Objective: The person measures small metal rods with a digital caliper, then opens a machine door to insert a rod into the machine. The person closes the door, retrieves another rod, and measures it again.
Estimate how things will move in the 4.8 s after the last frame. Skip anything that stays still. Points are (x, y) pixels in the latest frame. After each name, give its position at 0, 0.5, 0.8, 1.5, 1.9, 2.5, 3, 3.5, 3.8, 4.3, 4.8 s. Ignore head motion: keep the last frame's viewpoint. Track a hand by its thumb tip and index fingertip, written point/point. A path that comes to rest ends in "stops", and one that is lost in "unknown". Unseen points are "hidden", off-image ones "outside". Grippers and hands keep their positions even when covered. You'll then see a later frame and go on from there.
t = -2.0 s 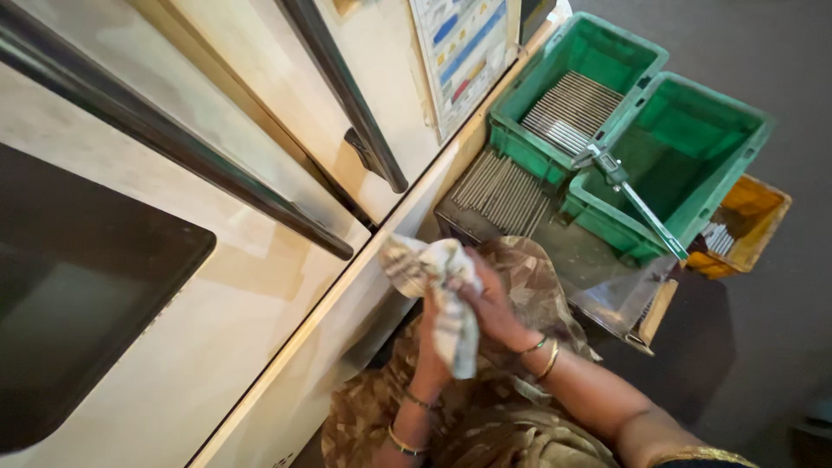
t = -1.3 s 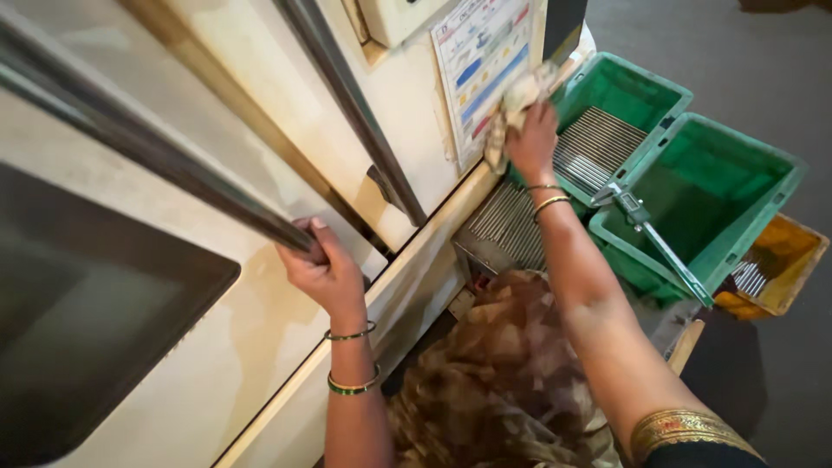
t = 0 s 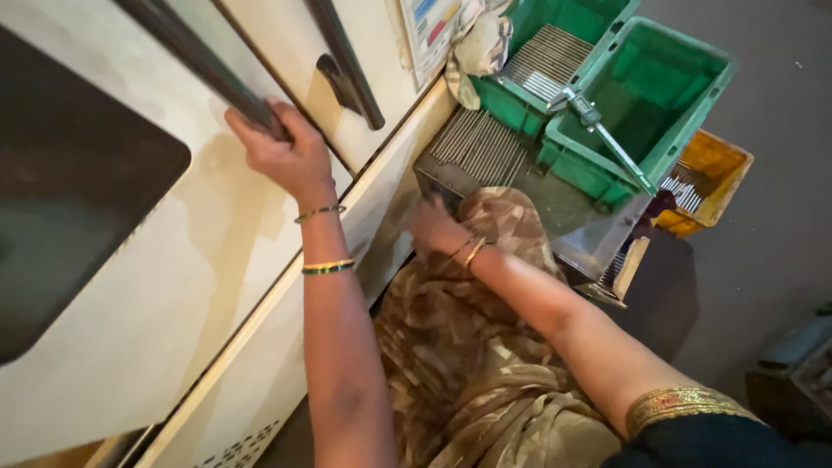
left hand: (270, 99)/(254, 96) (248, 105)/(237, 111) (244, 102)/(232, 112) (242, 105)/(230, 114) (255, 102)/(244, 109) (255, 110)/(250, 118) (254, 110)/(248, 118) (255, 105)/(244, 111) stops
right hand: (415, 245)/(407, 228) (410, 307)/(417, 297) (407, 302)/(424, 292) (404, 299)/(411, 288) (400, 168)/(396, 161) (473, 93)/(467, 100) (469, 90)/(468, 93) (472, 92)/(476, 85) (467, 90)/(470, 84) (460, 86)/(461, 86) (446, 93)/(448, 94)

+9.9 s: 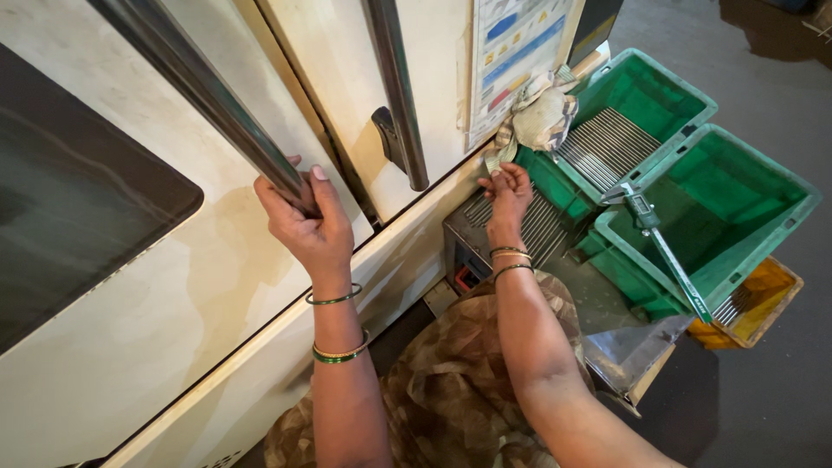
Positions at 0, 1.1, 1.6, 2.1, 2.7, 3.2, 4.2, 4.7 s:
right hand: (496, 172)/(501, 166) (496, 175)/(500, 164) (462, 182)/(471, 149) (460, 187)/(467, 154) (464, 178)/(478, 143) (458, 189)/(460, 159) (451, 197)/(441, 201) (460, 190)/(449, 187)

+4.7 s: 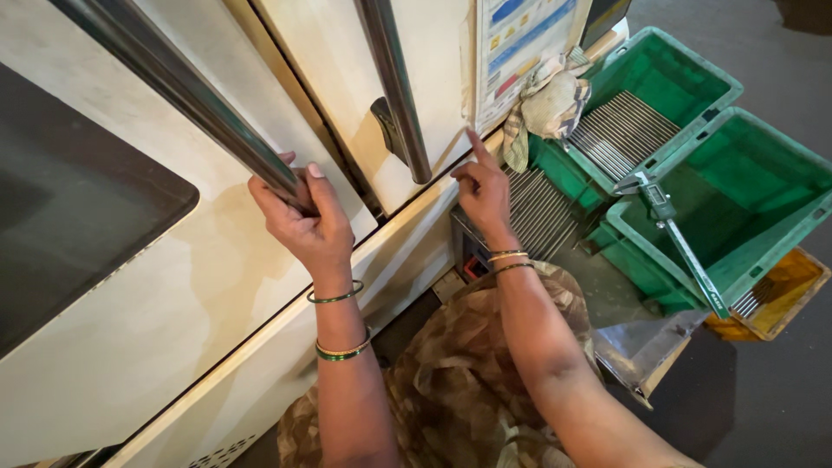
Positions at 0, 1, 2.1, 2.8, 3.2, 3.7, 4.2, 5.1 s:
right hand: (468, 179)/(457, 176) (472, 180)/(458, 174) (466, 186)/(453, 183) (459, 187)/(445, 186) (458, 188)/(446, 190) (457, 188)/(444, 187) (452, 195)/(438, 192) (456, 186)/(441, 184)

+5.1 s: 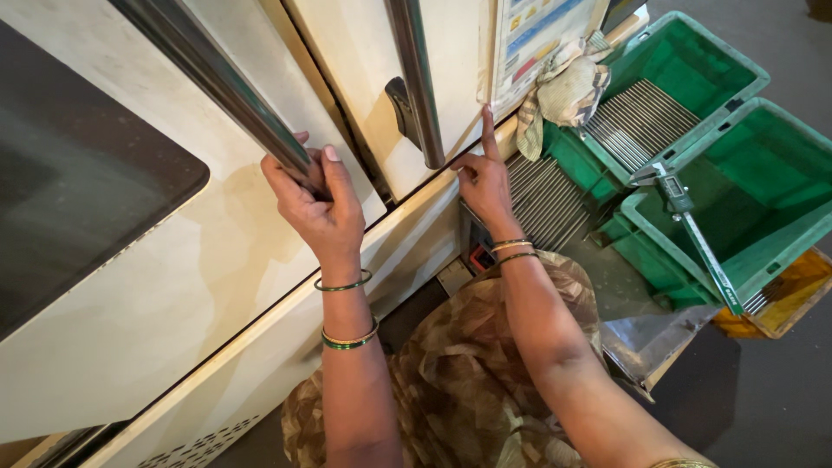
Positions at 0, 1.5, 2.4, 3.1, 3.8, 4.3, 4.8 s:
right hand: (469, 169)/(454, 166) (463, 171)/(447, 156) (453, 171)/(464, 124) (449, 176)/(455, 126) (450, 176)/(458, 126) (456, 172)/(461, 129) (463, 167)/(477, 123)

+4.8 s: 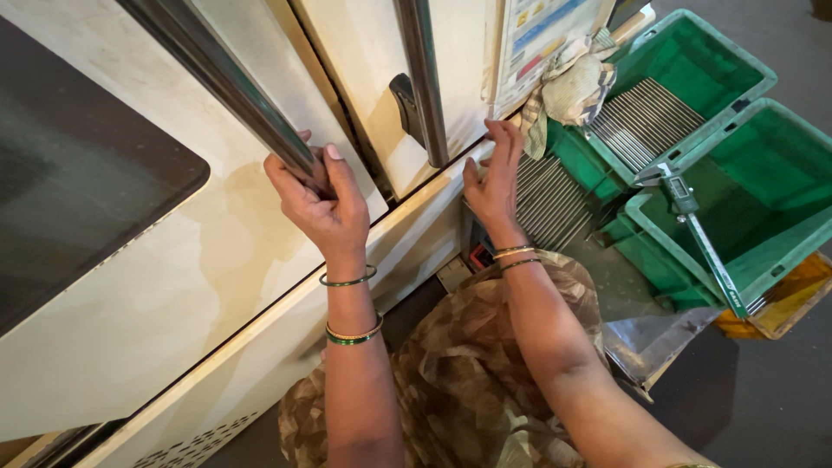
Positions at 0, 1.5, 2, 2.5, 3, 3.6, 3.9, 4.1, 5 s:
right hand: (469, 164)/(484, 120) (464, 168)/(494, 112) (460, 172)/(485, 111) (479, 171)/(505, 112) (467, 178)/(485, 116) (463, 177)/(482, 117) (460, 176)/(481, 117) (459, 175)/(482, 116) (456, 177)/(463, 123)

